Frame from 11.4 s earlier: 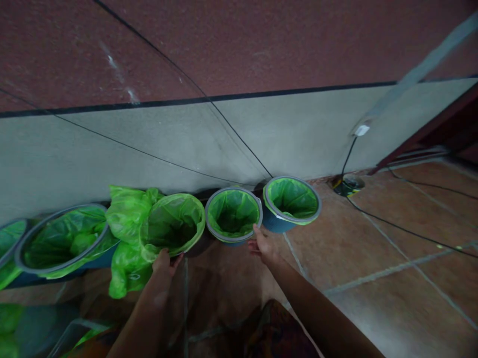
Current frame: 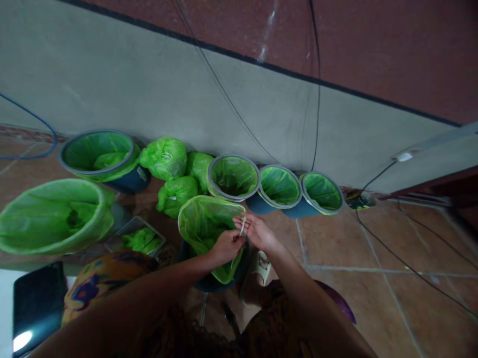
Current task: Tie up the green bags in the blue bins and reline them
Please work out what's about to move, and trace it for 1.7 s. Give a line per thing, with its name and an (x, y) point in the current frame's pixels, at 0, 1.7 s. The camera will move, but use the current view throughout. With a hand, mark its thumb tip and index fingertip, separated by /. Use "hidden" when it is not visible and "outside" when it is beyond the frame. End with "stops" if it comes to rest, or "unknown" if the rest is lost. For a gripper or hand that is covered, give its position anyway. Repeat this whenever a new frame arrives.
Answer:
right hand: (244, 216)/(242, 215) (255, 216)/(254, 219)

